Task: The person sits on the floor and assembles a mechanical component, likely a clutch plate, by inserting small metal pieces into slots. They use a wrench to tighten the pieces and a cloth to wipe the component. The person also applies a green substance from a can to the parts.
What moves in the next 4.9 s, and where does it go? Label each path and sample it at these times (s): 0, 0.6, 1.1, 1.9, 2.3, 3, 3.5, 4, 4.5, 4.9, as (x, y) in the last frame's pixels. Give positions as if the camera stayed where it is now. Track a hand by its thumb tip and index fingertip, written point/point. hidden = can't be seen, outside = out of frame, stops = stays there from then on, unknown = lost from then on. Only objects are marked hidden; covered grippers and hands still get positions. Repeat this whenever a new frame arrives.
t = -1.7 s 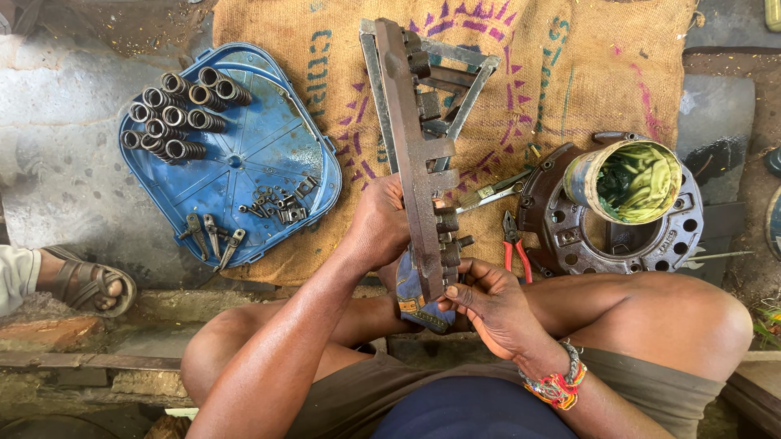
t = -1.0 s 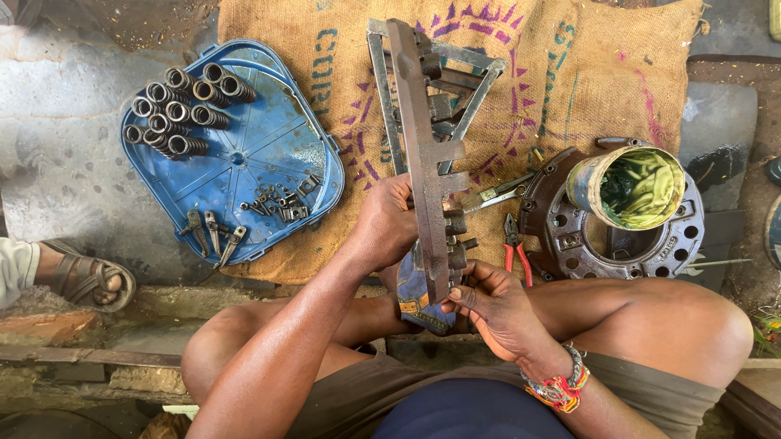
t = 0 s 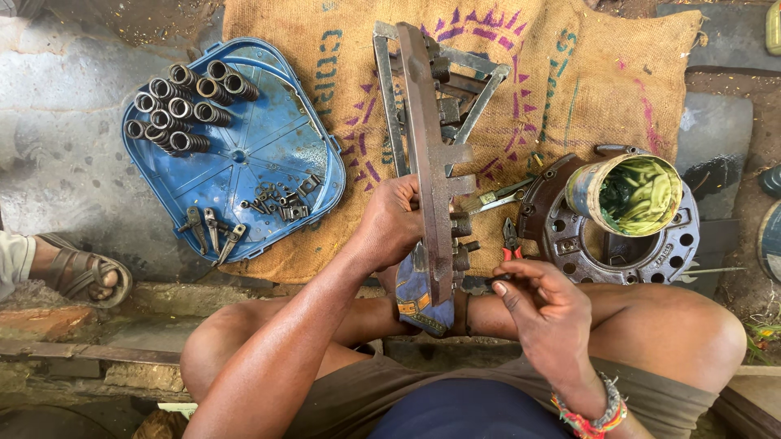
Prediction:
small metal pin: (498, 279) (464, 282) (460, 286) (459, 286) (456, 285) (459, 281) (462, 285) hidden hidden hidden
left hand: (454, 216)/(452, 204) (450, 213)/(449, 207) (451, 213)/(450, 207) (451, 212)/(453, 202) (452, 214)/(454, 204) (452, 210)/(456, 200) (450, 211)/(452, 201) (448, 207)/(446, 192) (445, 214)/(447, 199) (360, 181)/(368, 166)
right hand: (501, 288)/(504, 270) (468, 288)/(481, 282) (463, 292)/(476, 289) (466, 297)/(462, 288) (459, 301)/(458, 292) (457, 300)/(458, 290) (466, 292)/(471, 283) (562, 247)/(564, 237) (572, 244)/(573, 233) outside

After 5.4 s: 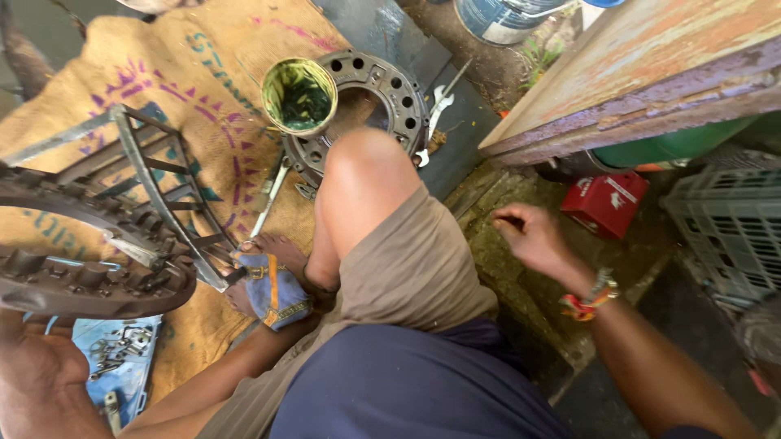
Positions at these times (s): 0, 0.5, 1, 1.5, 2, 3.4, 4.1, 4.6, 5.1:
heavy metal clutch pressure plate ring: (67, 241) (95, 215) stops
silver double open-ended wrench: (432, 126) (432, 126) (432, 126) (458, 110) (454, 127) outside outside (317, 292) (219, 339)
blue cloth rag with orange stripe: (273, 290) (273, 290) (273, 290) (273, 290) (283, 266) (294, 297) (362, 289) (335, 299) (293, 296)
left hand: (15, 311)/(25, 283) (45, 349)/(41, 338) (187, 356)/(165, 349) (252, 346)/(230, 332) (307, 297)/(284, 272) (278, 340)/(264, 320) (366, 350)/(346, 326) (318, 339)/(297, 327) (128, 289)/(126, 283)
right hand: (496, 220)/(494, 212) (450, 177)/(449, 180) (446, 174)/(444, 179) (445, 169)/(444, 173) (445, 165)/(443, 167) (345, 324)/(343, 334) (335, 294)/(316, 260) (370, 180)/(358, 187) (347, 239)/(332, 225)

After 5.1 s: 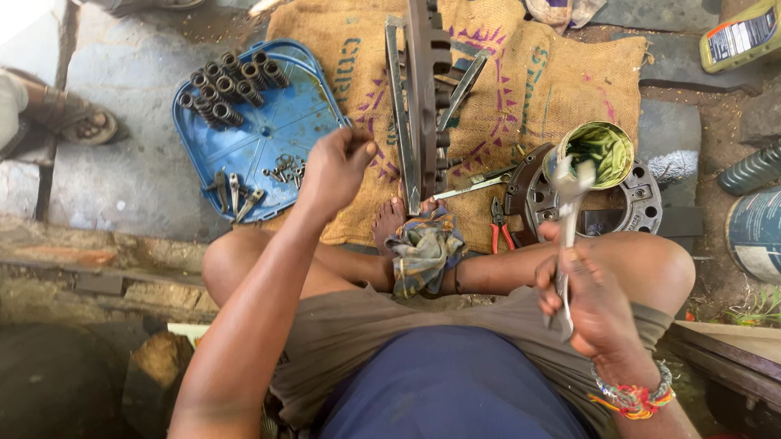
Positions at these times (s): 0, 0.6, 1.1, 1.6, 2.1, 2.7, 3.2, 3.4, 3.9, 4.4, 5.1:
silver double open-ended wrench: (566, 250) (507, 187) (482, 167) (477, 162) (475, 165) (475, 165) (511, 185) (544, 206) (535, 195) stops
left hand: (374, 146)/(368, 141) (417, 116)/(415, 112) (424, 120)/(423, 116) (428, 130)/(428, 122) (431, 138)/(431, 126) (430, 142)/(433, 130) (431, 141)/(435, 136) (430, 140)/(434, 139) stops
right hand: (567, 255)/(548, 234) (475, 198)/(480, 197) (446, 184)/(458, 175) (442, 183)/(453, 171) (446, 183)/(450, 169) (444, 183)/(448, 171) (504, 191)/(498, 188) (532, 210)/(525, 192) (517, 209)/(500, 181) (513, 211)/(495, 181) (513, 211)/(494, 182)

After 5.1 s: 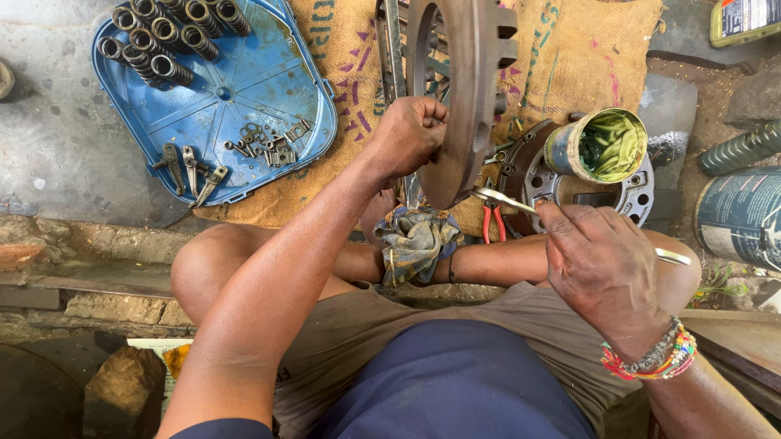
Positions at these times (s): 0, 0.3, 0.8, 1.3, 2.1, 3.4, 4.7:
silver double open-ended wrench: (581, 226) (596, 224) (596, 226) (591, 224) (572, 240) (491, 225) (493, 221)
left hand: (450, 127)/(452, 132) (450, 127)/(446, 131) (451, 132)/(451, 128) (448, 134)/(449, 124) (474, 98)/(433, 41) (485, 102)/(442, 42) (487, 99)/(442, 38)
right hand: (553, 236)/(541, 205) (558, 237)/(546, 204) (554, 240)/(545, 204) (545, 246)/(536, 205) (561, 240)/(564, 218) (471, 208)/(482, 199) (471, 206)/(484, 198)

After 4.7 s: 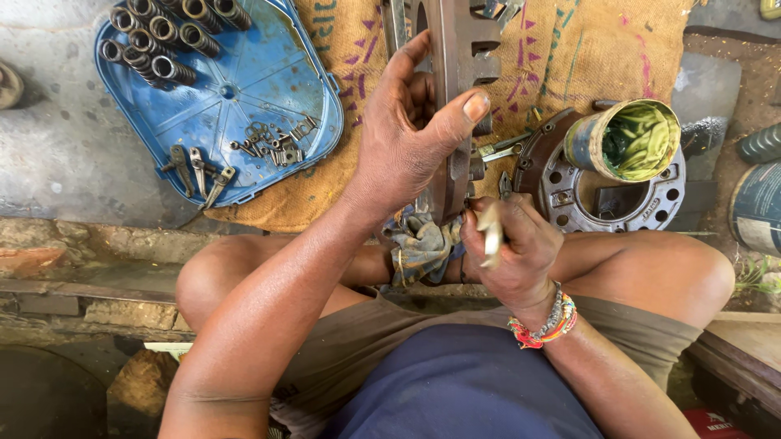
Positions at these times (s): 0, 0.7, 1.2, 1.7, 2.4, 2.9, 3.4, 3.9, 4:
heavy metal clutch pressure plate ring: (451, 88) (451, 92) (454, 91) (452, 93) (454, 91) (451, 92) (450, 75) (455, 54) (458, 52)
silver double open-ended wrench: (493, 229) (499, 223) (492, 233) (497, 232) (485, 247) (489, 235) (594, 205) (526, 165) (513, 159)
small metal pin: hidden hidden hidden hidden hidden hidden (557, 211) (487, 150) hidden
right hand: (470, 213)/(483, 205) (472, 213)/(481, 202) (469, 215)/(480, 209) (468, 216)/(483, 208) (469, 218)/(480, 210) (469, 220)/(486, 204) (571, 205)/(567, 201) (511, 145)/(501, 153) (493, 142)/(484, 147)

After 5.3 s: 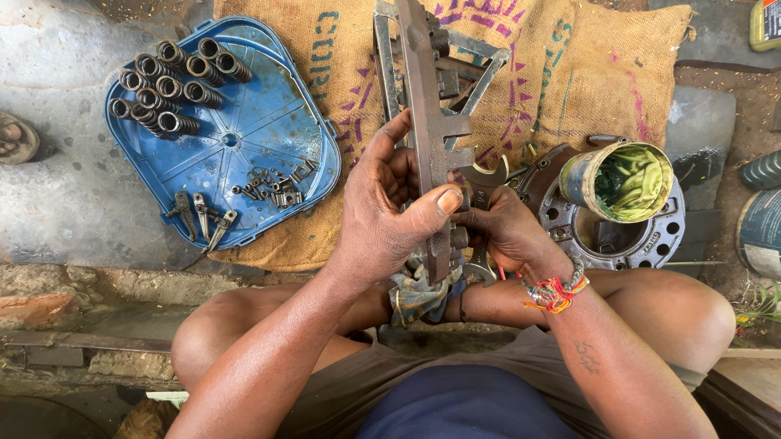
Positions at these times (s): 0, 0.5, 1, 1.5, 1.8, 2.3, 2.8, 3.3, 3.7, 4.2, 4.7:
right hand: (454, 214)/(447, 196) (455, 215)/(447, 189) (454, 214)/(447, 191) (454, 214)/(446, 201) (454, 215)/(447, 199) (454, 215)/(447, 198) (453, 217)/(451, 191) (449, 218)/(450, 201) (455, 221)/(451, 190) (460, 219)/(460, 210) (459, 219)/(465, 212)

